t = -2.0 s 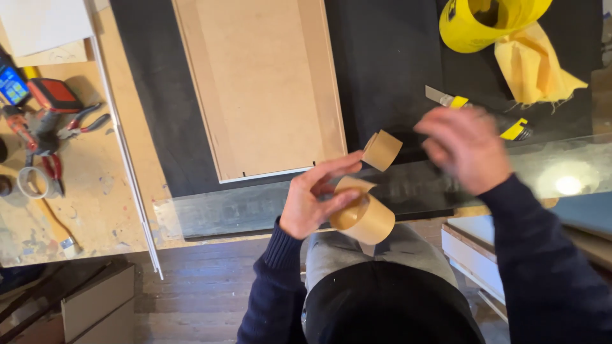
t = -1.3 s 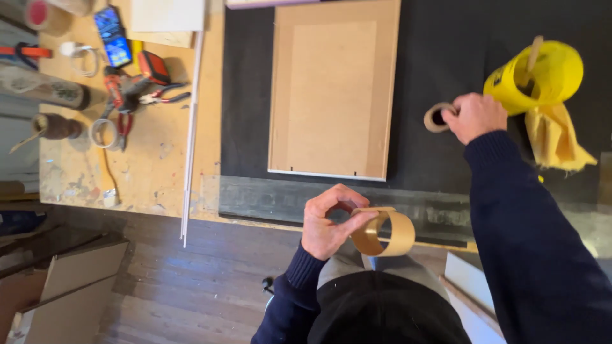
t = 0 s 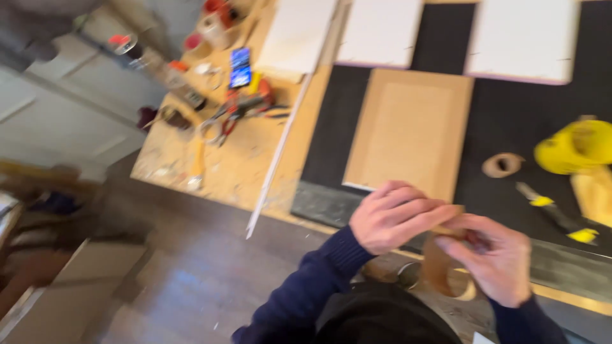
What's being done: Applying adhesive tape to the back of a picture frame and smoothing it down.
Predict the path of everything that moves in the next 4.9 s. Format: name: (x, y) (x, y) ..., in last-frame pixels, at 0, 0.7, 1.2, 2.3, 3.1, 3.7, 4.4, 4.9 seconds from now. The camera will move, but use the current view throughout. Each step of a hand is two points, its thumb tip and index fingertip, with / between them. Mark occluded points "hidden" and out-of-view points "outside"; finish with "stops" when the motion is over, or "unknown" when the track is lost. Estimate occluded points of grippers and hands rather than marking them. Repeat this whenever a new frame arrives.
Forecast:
brown paper tape strip: (442, 263) (405, 242) (374, 238) (398, 240) (403, 219) (390, 211) stops
yellow plastic container: (577, 147) (577, 147) (577, 147) (577, 147) (577, 147) (577, 147) (603, 151) (601, 149)
foam brush with wooden handle: (583, 137) (583, 137) (583, 137) (583, 137) (583, 137) (583, 137) (583, 137) outside
left hand: (424, 222)/(447, 202) (348, 215)/(351, 206) (291, 201)/(287, 194) (386, 216)/(396, 195) (332, 172)/(333, 164) (339, 193)/(341, 187) (594, 187)/(581, 129) (586, 180)/(596, 136)
right hand: (446, 244)/(448, 222) (440, 282)/(443, 272) unknown

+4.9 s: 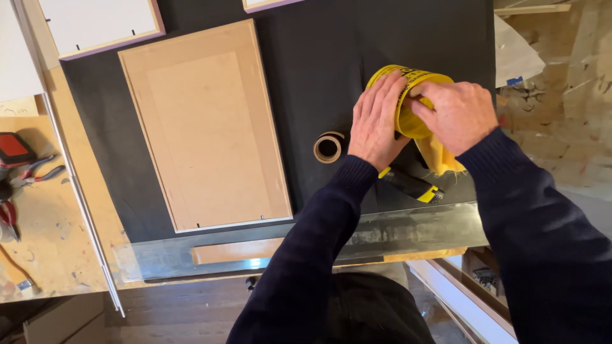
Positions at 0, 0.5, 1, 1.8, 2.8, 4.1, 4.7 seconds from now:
yellow plastic container: (409, 99) (397, 98) (391, 98) (356, 138) hidden hidden hidden
foam brush with wooden handle: (418, 97) (412, 85) (404, 84) (429, 221) (203, 282) (289, 282) (228, 284)
left hand: (412, 132)/(401, 78) (407, 135)/(387, 75) (403, 135)/(383, 75) (308, 260)/(292, 241) (220, 273)/(206, 257) (219, 270)/(210, 258) (214, 269)/(208, 258)
right hand: (409, 102)/(416, 95) (413, 86)/(430, 75) (408, 87)/(418, 54) (456, 238)/(452, 227) (236, 261)/(239, 258) (321, 264)/(327, 261) (260, 264)/(263, 261)

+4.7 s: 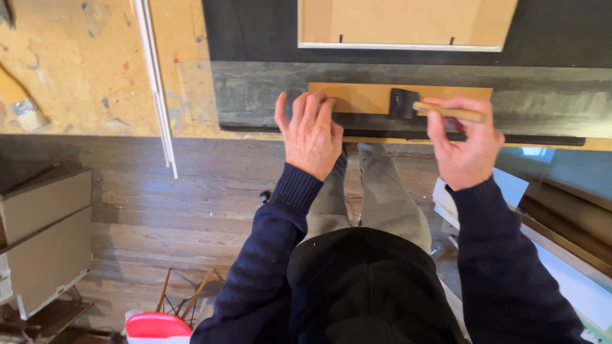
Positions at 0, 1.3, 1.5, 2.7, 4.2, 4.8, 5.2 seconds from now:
brown paper tape strip: (398, 99) (398, 99) (398, 99) (398, 99) (408, 105) (406, 111) (392, 119)
foam brush with wooden handle: (433, 108) (358, 108) (330, 116) (273, 116) outside hidden hidden
left hand: (330, 123)/(331, 101) (454, 145)/(432, 113) (448, 144)/(426, 113) (419, 130)/(406, 103) (420, 127)/(430, 90) (419, 134)/(417, 96) (402, 139)/(381, 96)
right hand: (431, 112)/(447, 104) (379, 118)/(377, 99) (354, 122)/(351, 105) (300, 117)/(297, 100) unknown

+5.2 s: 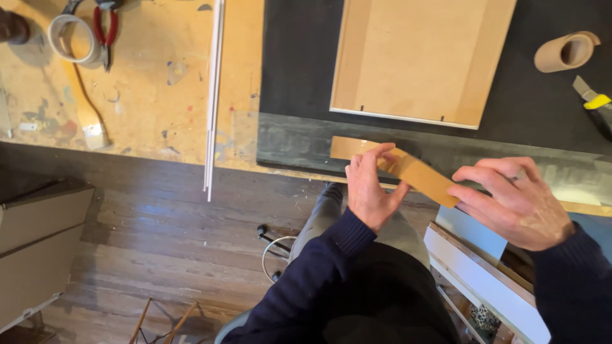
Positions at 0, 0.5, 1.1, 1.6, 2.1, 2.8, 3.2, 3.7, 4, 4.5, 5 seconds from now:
brown paper tape strip: (398, 164) (422, 163) (441, 128) (428, 120) (420, 119) stops
left hand: (404, 181)/(390, 146) (360, 164)/(355, 131) (357, 124)/(350, 88) (357, 114)/(351, 81) (352, 110)/(348, 78) stops
right hand: (462, 204)/(454, 189) (485, 194)/(485, 181) (505, 143)/(508, 142) (496, 139)/(497, 129) (492, 137)/(499, 132) (490, 137)/(505, 142) (491, 137)/(503, 142) (491, 138)/(499, 140) (493, 137)/(501, 134) (511, 133)/(521, 138) (497, 137)/(509, 132)

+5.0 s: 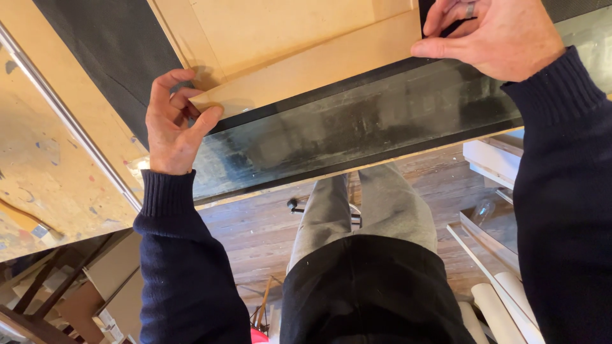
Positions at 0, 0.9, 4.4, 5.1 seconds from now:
brown paper tape strip: (308, 69) (307, 69) (328, 54) (328, 62)
left hand: (219, 113)/(191, 77) (220, 114)/(191, 78) (227, 106)/(224, 108) (231, 110)/(225, 110)
right hand: (418, 50)/(433, 34) (427, 44)/(434, 32) (505, 97)/(502, 90) (504, 136)/(501, 129)

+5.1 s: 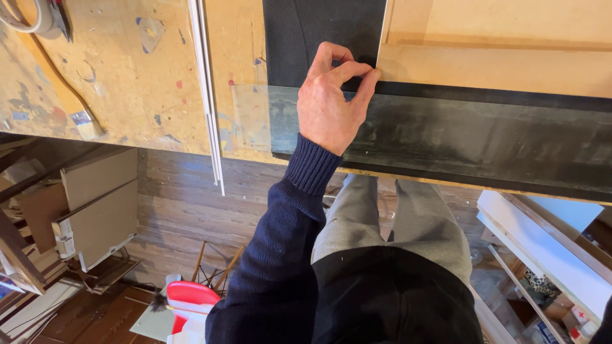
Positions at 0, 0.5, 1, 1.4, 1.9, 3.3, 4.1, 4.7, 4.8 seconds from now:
brown paper tape strip: (497, 68) (498, 72) (485, 76) stops
left hand: (376, 74)/(367, 71) (371, 75)/(363, 73) (322, 200)/(335, 186) (346, 199)/(351, 182) (381, 194)/(390, 177) (432, 191)/(434, 145) (407, 133)/(412, 83) (383, 124)/(382, 72) (380, 122)/(375, 72)
right hand: (571, 206)/(569, 198) (585, 240)/(582, 229) (501, 226)/(501, 201) (463, 222)/(465, 198) (435, 254)/(431, 237) (481, 169)/(512, 128) (426, 135)/(431, 93) (506, 140)/(535, 100) (526, 140)/(559, 105)

